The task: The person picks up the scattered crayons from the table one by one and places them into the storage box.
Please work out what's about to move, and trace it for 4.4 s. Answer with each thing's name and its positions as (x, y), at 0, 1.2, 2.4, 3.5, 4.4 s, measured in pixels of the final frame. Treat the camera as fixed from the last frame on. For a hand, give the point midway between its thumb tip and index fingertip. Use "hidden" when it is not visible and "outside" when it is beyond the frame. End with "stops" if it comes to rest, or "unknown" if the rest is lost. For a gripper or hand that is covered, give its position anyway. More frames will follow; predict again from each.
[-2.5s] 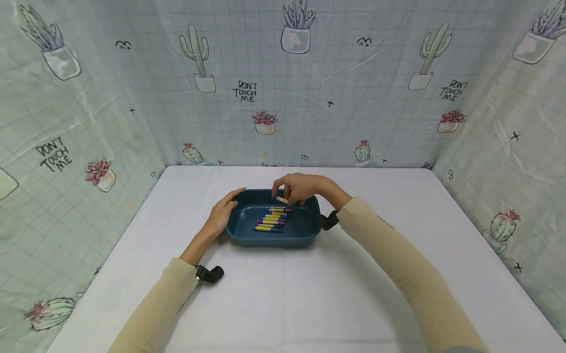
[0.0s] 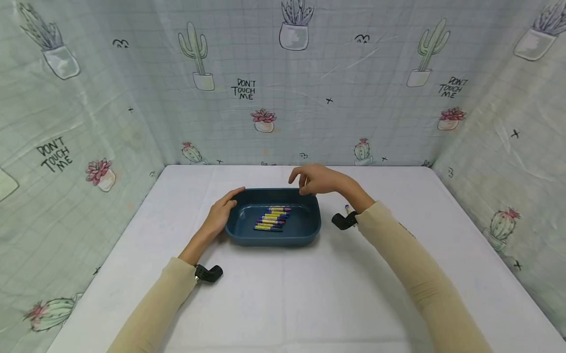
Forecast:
purple crayon with yellow wrapper: (348, 211) (348, 211) (352, 214) (320, 189) (276, 212)
right hand: (292, 189) (350, 202) (348, 212) (314, 188) (270, 210)

